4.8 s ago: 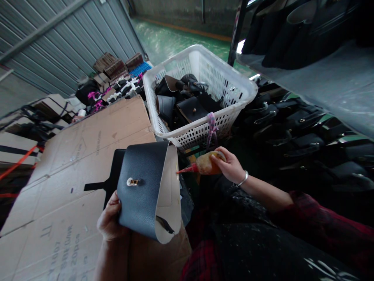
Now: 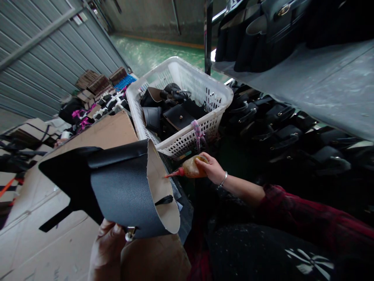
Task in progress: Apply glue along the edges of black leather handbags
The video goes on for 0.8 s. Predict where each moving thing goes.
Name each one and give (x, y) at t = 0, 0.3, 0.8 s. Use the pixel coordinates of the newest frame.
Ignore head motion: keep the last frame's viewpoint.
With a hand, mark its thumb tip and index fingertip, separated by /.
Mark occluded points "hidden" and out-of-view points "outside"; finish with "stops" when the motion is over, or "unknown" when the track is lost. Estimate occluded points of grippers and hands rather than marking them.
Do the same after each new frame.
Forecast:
glue squeeze bottle with red nozzle: (192, 168) (199, 178) (205, 181)
right hand: (196, 160)/(199, 161) (199, 169)/(202, 169) (207, 174)/(211, 174)

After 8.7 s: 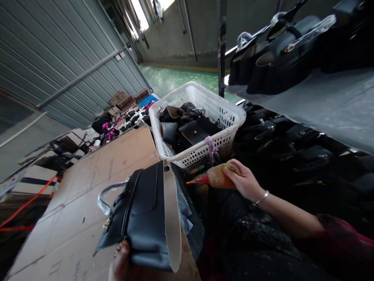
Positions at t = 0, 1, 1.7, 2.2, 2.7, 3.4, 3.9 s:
glue squeeze bottle with red nozzle: (219, 176) (201, 171) (199, 169) (203, 182) (207, 194) (208, 194) (209, 189)
right hand: (222, 169)/(226, 171) (202, 164)/(206, 165) (200, 161)/(205, 163) (202, 174)/(207, 176) (206, 184)/(211, 186) (207, 184)/(212, 186) (211, 179)/(215, 181)

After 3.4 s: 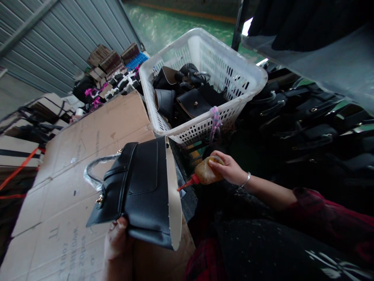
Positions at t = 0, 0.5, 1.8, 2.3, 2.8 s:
glue squeeze bottle with red nozzle: (206, 172) (207, 166) (212, 181) (208, 171) (216, 185)
right hand: (207, 162)/(211, 163) (211, 157)/(215, 158) (215, 172)/(219, 172) (211, 162)/(215, 164) (218, 175)/(215, 177)

